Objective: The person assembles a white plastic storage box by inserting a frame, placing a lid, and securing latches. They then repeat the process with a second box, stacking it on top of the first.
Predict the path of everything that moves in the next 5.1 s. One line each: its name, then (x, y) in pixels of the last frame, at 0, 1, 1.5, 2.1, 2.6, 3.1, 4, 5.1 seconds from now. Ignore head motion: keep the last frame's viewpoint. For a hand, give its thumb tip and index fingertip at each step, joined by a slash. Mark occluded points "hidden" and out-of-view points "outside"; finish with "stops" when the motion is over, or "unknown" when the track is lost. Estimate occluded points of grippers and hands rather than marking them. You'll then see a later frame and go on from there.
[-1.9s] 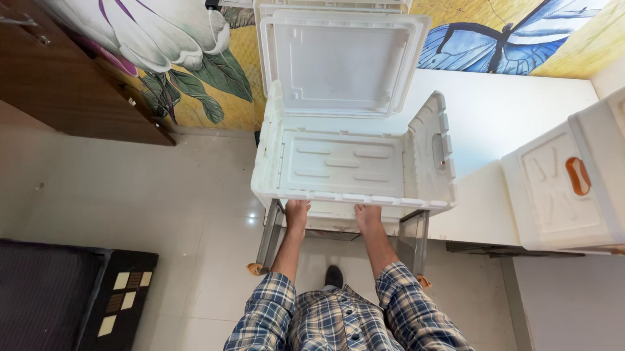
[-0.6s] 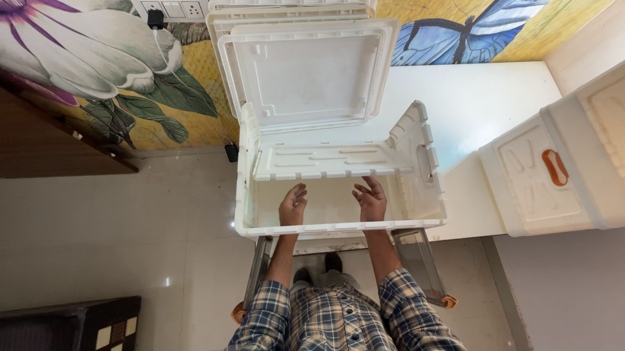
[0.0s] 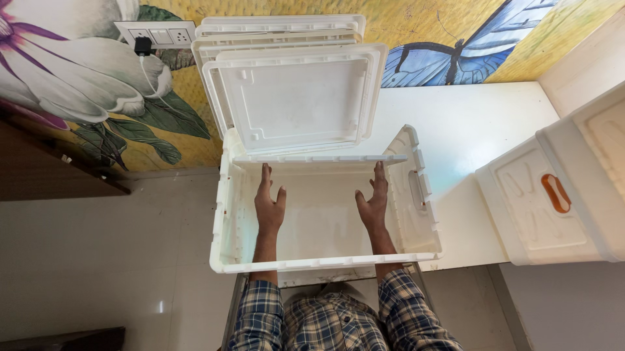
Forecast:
white folding storage box: (322, 210) (331, 204) (333, 200) (332, 202) (339, 219) stops
left hand: (282, 187)/(265, 163) (270, 159)/(254, 139) (260, 154)/(247, 139) (264, 156)/(252, 149) (277, 173)/(274, 161) (285, 194)/(282, 181) (306, 257)/(298, 231) outside
right hand: (358, 192)/(378, 163) (384, 157)/(407, 133) (393, 155)/(404, 144) (388, 156)/(397, 146) (369, 176)/(379, 158) (358, 193)/(366, 175) (353, 263)/(362, 242) (385, 350)/(389, 322)

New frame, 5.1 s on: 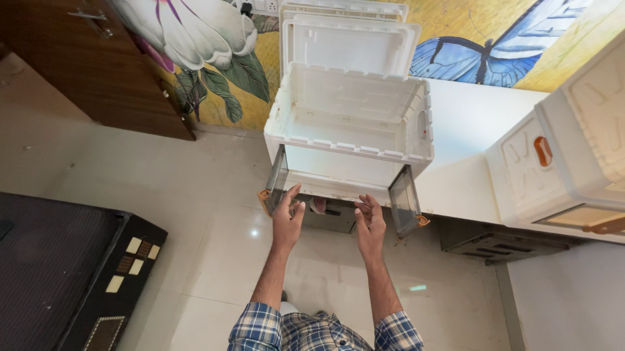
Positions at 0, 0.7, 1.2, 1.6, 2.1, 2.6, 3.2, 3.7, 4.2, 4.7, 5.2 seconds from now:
white rectangular plastic frame: (347, 49) (347, 49) (347, 49) (347, 49) (347, 49) (347, 49) (347, 49) (347, 49) (333, 56) (317, 54) (300, 56)
left hand: (301, 204)/(298, 184) (207, 194)/(202, 177) (158, 166)/(161, 153) (166, 144)/(170, 134) (195, 85)/(198, 79) (228, 67)/(234, 64) (261, 46)/(270, 46) (285, 50)/(295, 50) (290, 64)/(298, 58) (279, 62)/(283, 57) (247, 67)/(251, 60)
right hand: (359, 210)/(366, 194) (279, 186)/(286, 172) (243, 162)/(253, 152) (240, 135)/(250, 128) (260, 95)/(270, 90) (282, 79)/(291, 75) (300, 59)/(312, 59) (318, 59)/(329, 61) (311, 57)/(327, 61) (301, 55)/(316, 55) (298, 51)/(307, 47)

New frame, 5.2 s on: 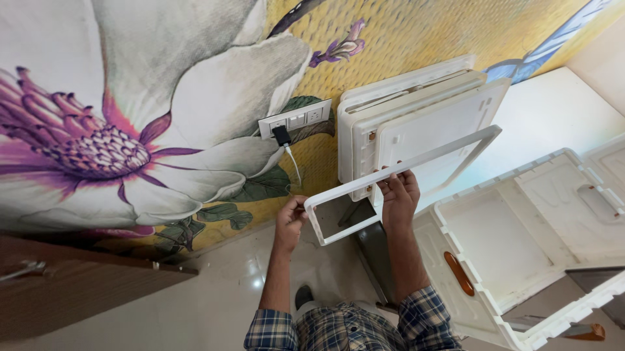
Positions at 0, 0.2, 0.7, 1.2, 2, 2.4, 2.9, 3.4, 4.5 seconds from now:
white rectangular plastic frame: (402, 183) (389, 192) (366, 223) (358, 277) outside outside outside outside outside
left hand: (307, 214)/(312, 204) (291, 224)/(294, 215) (267, 290)/(260, 279) outside outside outside outside outside outside
right hand: (395, 176)/(398, 164) (396, 174)/(393, 165) (372, 208)/(365, 200) (364, 263)/(356, 251) outside outside outside outside outside

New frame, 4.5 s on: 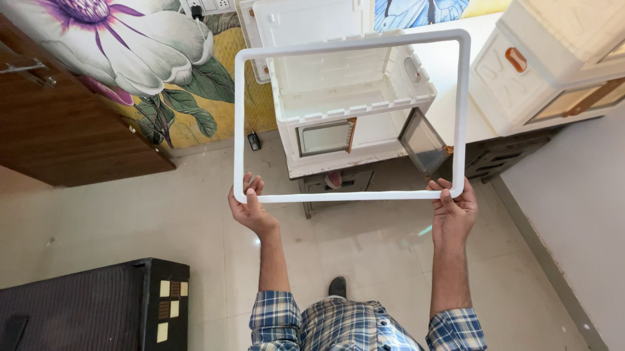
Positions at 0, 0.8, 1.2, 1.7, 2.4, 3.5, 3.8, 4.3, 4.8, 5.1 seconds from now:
white rectangular plastic frame: (350, 119) (363, 84) (360, 72) (344, 70) (340, 69) (340, 70) (341, 72) (340, 70) (340, 71) (340, 76)
left hand: (249, 191)/(240, 180) (277, 159)/(264, 144) (281, 133)/(269, 120) (273, 125)/(258, 117) (272, 124)/(257, 115) (269, 120)/(262, 104) stops
right hand: (446, 188)/(456, 174) (454, 134)/(464, 123) (445, 112)/(450, 103) (424, 103)/(429, 97) (415, 103)/(424, 91) (421, 104)/(423, 90) (419, 105)/(422, 91) stops

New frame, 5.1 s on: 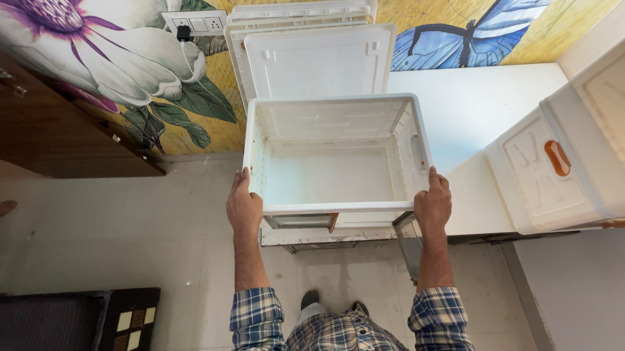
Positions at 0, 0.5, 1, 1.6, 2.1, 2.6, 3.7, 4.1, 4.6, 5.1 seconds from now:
left hand: (246, 195)/(243, 169) (247, 188)/(244, 162) (254, 195)/(231, 187) (291, 232)/(263, 216) (331, 237)/(323, 217) (340, 231)/(337, 218) (316, 232)/(317, 227) (302, 262)/(300, 249) (278, 281)/(271, 263) (188, 306)/(185, 285)
right hand: (429, 194)/(435, 168) (428, 193)/(433, 166) (421, 196)/(447, 186) (400, 220)/(409, 210) (363, 236)/(364, 214) (350, 225)/(350, 216) (364, 223)/(364, 223) (381, 237)/(377, 230) (365, 245)/(358, 230) (268, 265)/(265, 247)

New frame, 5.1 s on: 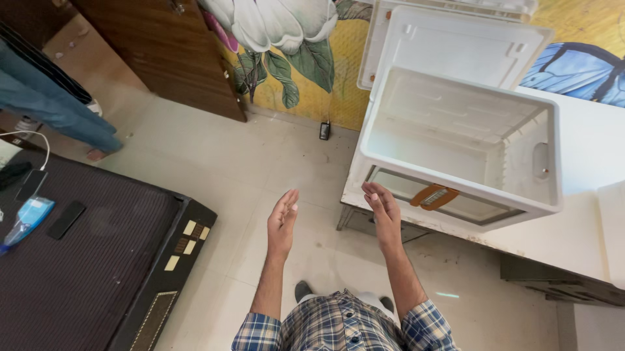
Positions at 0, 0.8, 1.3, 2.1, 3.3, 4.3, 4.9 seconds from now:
white plastic lid: (459, 54) (459, 54) (459, 54) (459, 54) (461, 56) (410, 48) (396, 41)
left hand: (295, 206)/(291, 191) (243, 175)/(238, 161) (273, 126)/(270, 113) (322, 64)/(329, 60) (352, 41)/(357, 39) (336, 67)/(345, 63) (325, 75)/(333, 70)
right hand: (376, 195)/(371, 183) (322, 158)/(322, 150) (346, 124)/(347, 119) (374, 88)/(381, 86) (393, 68)/(407, 62) (360, 66)/(366, 55) (348, 67)/(354, 56)

